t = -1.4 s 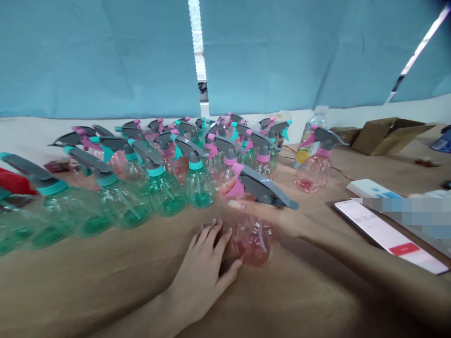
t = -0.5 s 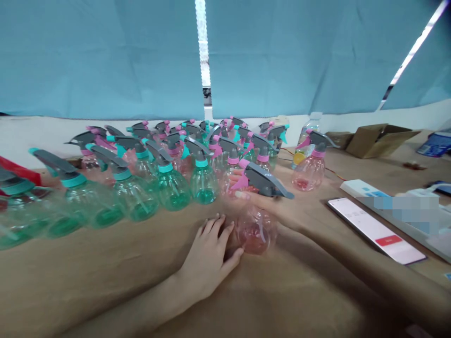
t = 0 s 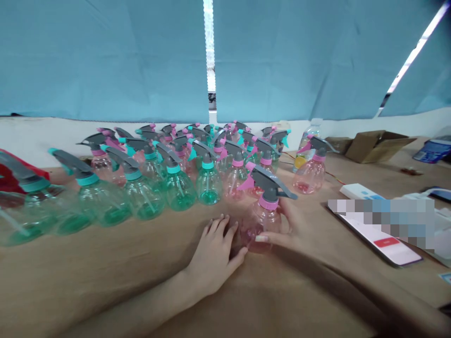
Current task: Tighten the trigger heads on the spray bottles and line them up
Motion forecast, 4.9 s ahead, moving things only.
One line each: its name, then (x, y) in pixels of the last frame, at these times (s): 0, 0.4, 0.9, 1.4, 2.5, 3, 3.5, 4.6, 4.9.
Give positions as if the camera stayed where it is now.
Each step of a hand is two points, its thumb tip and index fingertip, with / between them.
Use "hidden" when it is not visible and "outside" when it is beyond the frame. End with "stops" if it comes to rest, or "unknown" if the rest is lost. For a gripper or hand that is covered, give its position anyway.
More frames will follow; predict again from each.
pink spray bottle with grey trigger head: (265, 218) (270, 213) (303, 185) (290, 170) stops
pink spray bottle with grey trigger head: (311, 172) (311, 172) (311, 172) (311, 172) (325, 160) (370, 161) (293, 213) (218, 222) (226, 220)
left hand: (243, 248)/(238, 229) (243, 249)/(237, 226) (242, 248)/(242, 228) (259, 237)/(263, 221) (285, 215)/(292, 208) (296, 215)/(299, 203) (282, 241)/(269, 202) (219, 260)/(214, 225) (217, 258)/(215, 225)
right hand: (258, 235)/(261, 202) (263, 232)/(269, 202) (299, 199)/(303, 179) (289, 177)/(295, 165) (315, 153)/(316, 151) (340, 156)/(339, 156) (281, 208)/(284, 201) (225, 204)/(226, 204) (233, 203)/(233, 207)

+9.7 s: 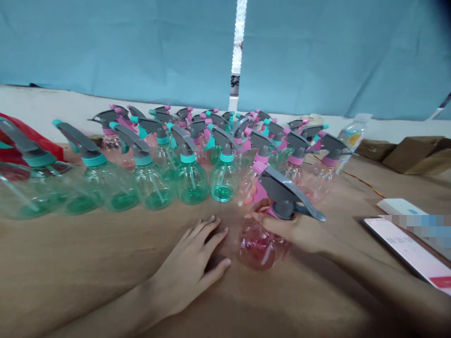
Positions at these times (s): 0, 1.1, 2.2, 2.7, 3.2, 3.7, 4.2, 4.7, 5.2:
right hand: (256, 216)/(251, 214) (254, 209)/(247, 208) (251, 208)/(247, 207) (256, 213)/(253, 213) (260, 215)/(256, 219) (250, 209)/(249, 209) (250, 208)/(248, 206) (250, 206)/(247, 205) (251, 207)/(255, 209)

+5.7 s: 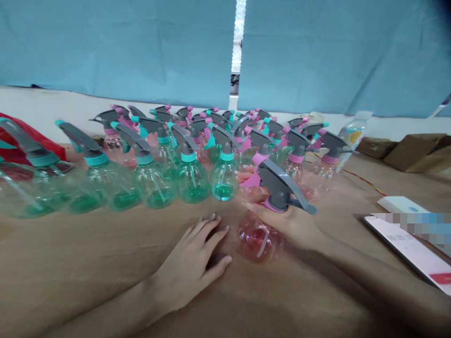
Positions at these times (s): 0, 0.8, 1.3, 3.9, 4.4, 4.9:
right hand: (251, 205)/(255, 208) (259, 210)/(253, 206) (262, 208)/(263, 210) (253, 209)/(245, 204) (248, 209)/(239, 197) (250, 213)/(250, 191)

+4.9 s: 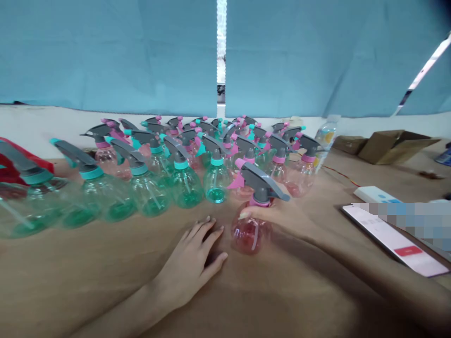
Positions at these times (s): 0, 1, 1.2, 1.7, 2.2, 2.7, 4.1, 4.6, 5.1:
pink spray bottle with grey trigger head: (254, 221) (369, 168) (344, 162) (327, 165) (331, 166) (331, 172) stops
green spray bottle with grey trigger head: (17, 208) hidden hidden hidden hidden hidden hidden outside outside
left hand: (224, 255)/(223, 230) (299, 242)/(299, 224) (320, 239)/(319, 221) (339, 233)/(337, 217) (339, 234)/(337, 218) (281, 252)/(286, 231) unknown
right hand: (239, 211)/(239, 193) (358, 178)/(354, 159) (338, 168)/(338, 153) (323, 172)/(324, 159) (324, 172)/(324, 161) (297, 221)/(293, 196) (4, 275)/(2, 252) outside/(12, 243) (9, 310)/(58, 221)

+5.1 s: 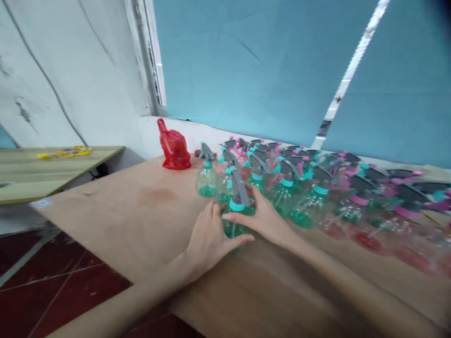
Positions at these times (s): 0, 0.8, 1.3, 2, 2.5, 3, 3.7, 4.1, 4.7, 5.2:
green spray bottle with grey trigger head: (239, 216) (402, 275) (416, 269) (411, 263) (410, 264) (412, 265) stops
left hand: (253, 237)/(232, 209) (380, 310)/(376, 253) (344, 284)/(338, 250) (341, 282)/(337, 257) stops

